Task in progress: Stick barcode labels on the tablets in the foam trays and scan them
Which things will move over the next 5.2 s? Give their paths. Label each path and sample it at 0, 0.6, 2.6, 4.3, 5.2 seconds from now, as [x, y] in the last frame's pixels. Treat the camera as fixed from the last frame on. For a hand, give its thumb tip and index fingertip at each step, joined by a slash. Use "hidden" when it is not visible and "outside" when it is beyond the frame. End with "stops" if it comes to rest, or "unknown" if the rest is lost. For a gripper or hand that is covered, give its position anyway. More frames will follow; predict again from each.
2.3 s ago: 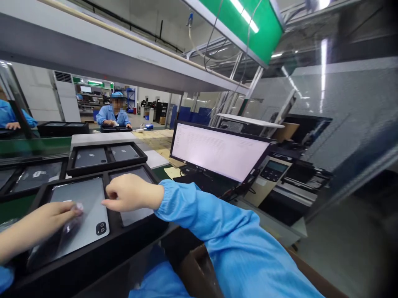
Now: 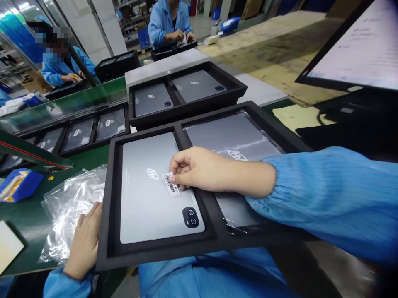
gray tablet: [236, 157] [236, 157] [236, 157] [236, 157] [245, 174]
clear plastic sleeve: [236, 157] [236, 157] [249, 164] hidden hidden
white barcode label: hidden hidden [255, 181] [272, 133] [258, 144]
left hand: [105, 228]/[107, 205] [79, 218]/[71, 204] [229, 161]/[214, 136] [169, 178]/[175, 163] outside/[325, 142]
right hand: [168, 185]/[172, 179] [167, 181]/[164, 164] [314, 140]/[322, 137] [282, 135]/[301, 111] [265, 155]/[268, 136]

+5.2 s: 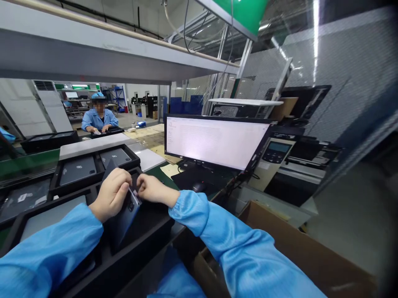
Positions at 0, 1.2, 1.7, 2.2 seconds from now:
black foam tray: [99, 232] [94, 222] [98, 155] [102, 164]
gray tablet: [53, 223] [52, 224] [76, 157] [79, 168]
gray tablet: [124, 211] [129, 202] [116, 151] [119, 158]
right hand: [140, 199]/[138, 189] [165, 198]/[155, 182] [133, 146]/[134, 145] [135, 157]/[134, 157]

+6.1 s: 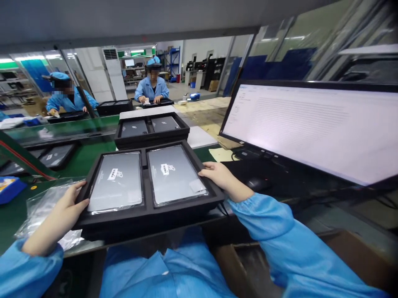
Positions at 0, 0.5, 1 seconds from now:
gray tablet: [117, 180] [116, 190] [116, 190]
clear plastic sleeve: [117, 180] [116, 190] [116, 190]
right hand: [198, 174]/[196, 172] [202, 164]/[204, 166] [138, 158]/[142, 154]

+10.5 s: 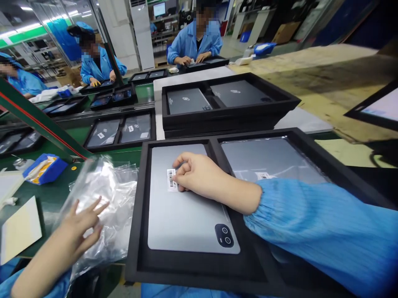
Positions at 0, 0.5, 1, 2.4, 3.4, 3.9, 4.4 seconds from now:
black foam tray: [233, 207] [233, 207] [233, 207] [233, 207] [233, 207] [237, 197] [241, 185]
gray tablet: [187, 199] [192, 199] hidden [174, 192] stops
gray tablet: [274, 174] [274, 174] [274, 174] [274, 174] [274, 174] [274, 174] [283, 192]
clear plastic sleeve: [96, 203] [101, 192] [101, 192] hidden hidden hidden hidden
white barcode label: [172, 180] [200, 146] [188, 178] hidden hidden hidden hidden
clear plastic sleeve: [274, 174] [274, 174] [274, 174] [266, 185] [141, 183] [141, 183] hidden
white barcode label: [262, 175] hidden hidden [279, 180] [252, 177] [256, 178] [293, 132]
left hand: [103, 233]/[96, 236] [198, 212]/[194, 202] unknown
right hand: [175, 181]/[174, 170] [196, 152]/[199, 138] [192, 175]/[194, 163] outside [259, 179]/[262, 167] [261, 180]/[263, 168] [321, 131]/[328, 117]

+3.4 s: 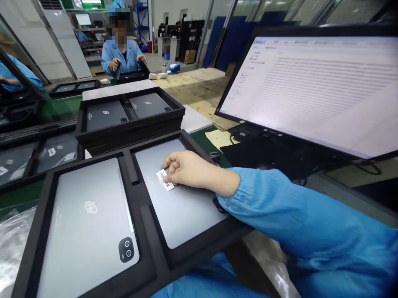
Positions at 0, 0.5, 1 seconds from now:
black foam tray: [142, 211] [139, 206] [135, 199]
gray tablet: [177, 195] [177, 195] [185, 192]
white barcode label: [165, 180] [166, 180] [173, 141]
right hand: [164, 182]/[164, 171] [165, 183]/[163, 172] [177, 141]/[181, 130]

